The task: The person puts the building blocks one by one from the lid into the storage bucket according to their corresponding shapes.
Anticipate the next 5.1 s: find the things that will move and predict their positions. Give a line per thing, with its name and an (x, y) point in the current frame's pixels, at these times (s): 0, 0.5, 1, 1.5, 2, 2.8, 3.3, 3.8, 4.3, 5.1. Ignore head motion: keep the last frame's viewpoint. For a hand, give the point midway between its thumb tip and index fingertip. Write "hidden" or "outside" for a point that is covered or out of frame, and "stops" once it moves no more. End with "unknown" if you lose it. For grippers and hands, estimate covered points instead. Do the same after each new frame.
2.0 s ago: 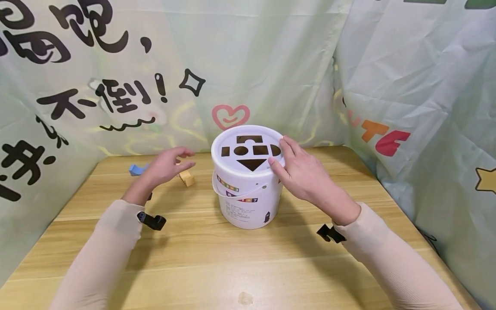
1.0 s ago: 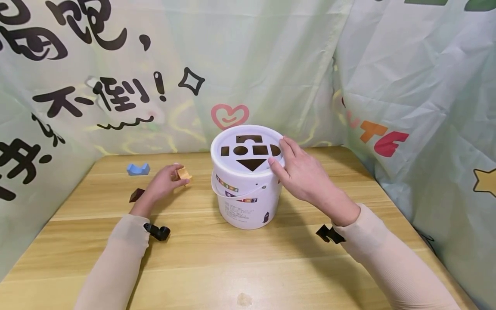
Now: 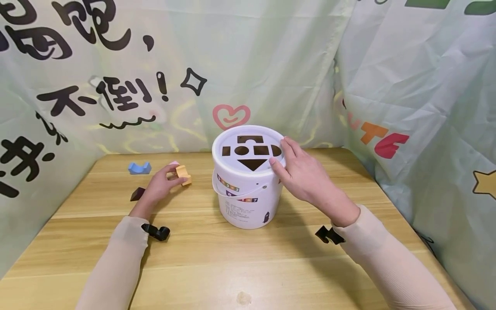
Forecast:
orange arch block: (184, 175) (182, 172) (182, 170) (183, 162) (184, 148) (210, 119) (233, 116) (249, 126) (252, 135) hidden
left hand: (186, 172) (185, 172) (186, 169) (186, 160) (185, 136) (213, 111) (237, 108) (257, 120) (261, 129) (245, 129)

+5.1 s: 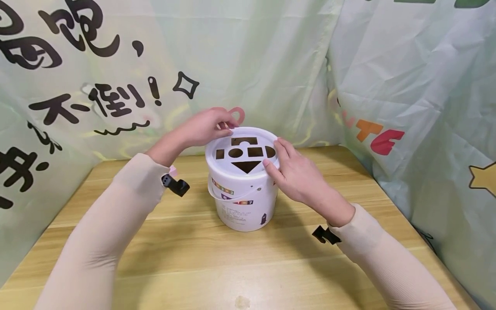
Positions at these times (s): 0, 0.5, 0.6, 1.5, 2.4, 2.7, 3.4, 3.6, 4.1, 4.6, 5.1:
dark brown triangular block: (139, 200) (139, 200) (139, 200) (139, 200) (137, 199) (137, 198) (138, 199) (139, 199) (139, 199) (143, 193) (148, 184)
left hand: (238, 131) (207, 138) (201, 141) (158, 168) (145, 192) (145, 194) (141, 196) (140, 196) (142, 196) (145, 192) (149, 185)

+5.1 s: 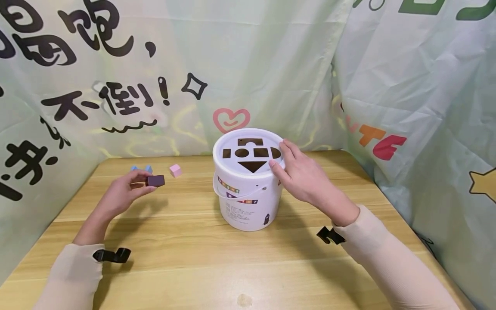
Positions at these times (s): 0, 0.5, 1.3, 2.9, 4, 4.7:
dark brown triangular block: (156, 181) (162, 170) (181, 155) (238, 150) (253, 159) hidden
left hand: (156, 183) (166, 172) (191, 159) (252, 156) (264, 166) (253, 158)

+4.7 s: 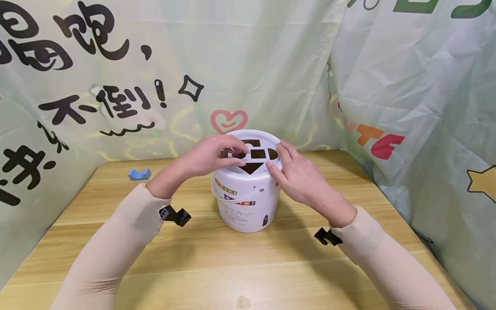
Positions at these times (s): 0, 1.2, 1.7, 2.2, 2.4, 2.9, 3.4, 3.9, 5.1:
pink cube block: (174, 172) (174, 172) (174, 172) (174, 171) (174, 172) (177, 160) (187, 141) (204, 133) (258, 148)
left hand: (249, 159) (183, 156) (177, 166) (176, 172) (176, 173) (178, 160) (189, 141) (207, 134) (261, 147)

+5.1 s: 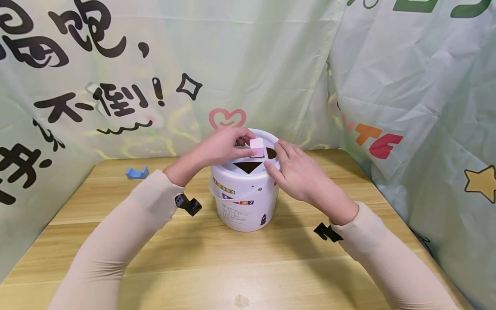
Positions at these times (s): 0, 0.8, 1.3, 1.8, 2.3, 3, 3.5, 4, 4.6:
left hand: (259, 147) (258, 146) (235, 143) (192, 142) (160, 151) (142, 167) (142, 168) (144, 171) (144, 176)

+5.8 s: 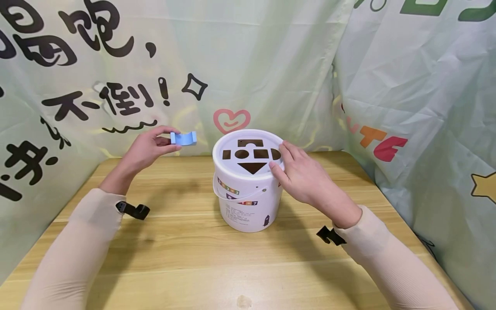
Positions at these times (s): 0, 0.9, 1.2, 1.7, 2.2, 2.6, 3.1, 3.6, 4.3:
blue arch block: (184, 139) (232, 129) (242, 130) (253, 137) (249, 143) (245, 145) (245, 142) (253, 141) hidden
left hand: (183, 141) (232, 131) (243, 130) (254, 139) (255, 144) (255, 141) (251, 144) stops

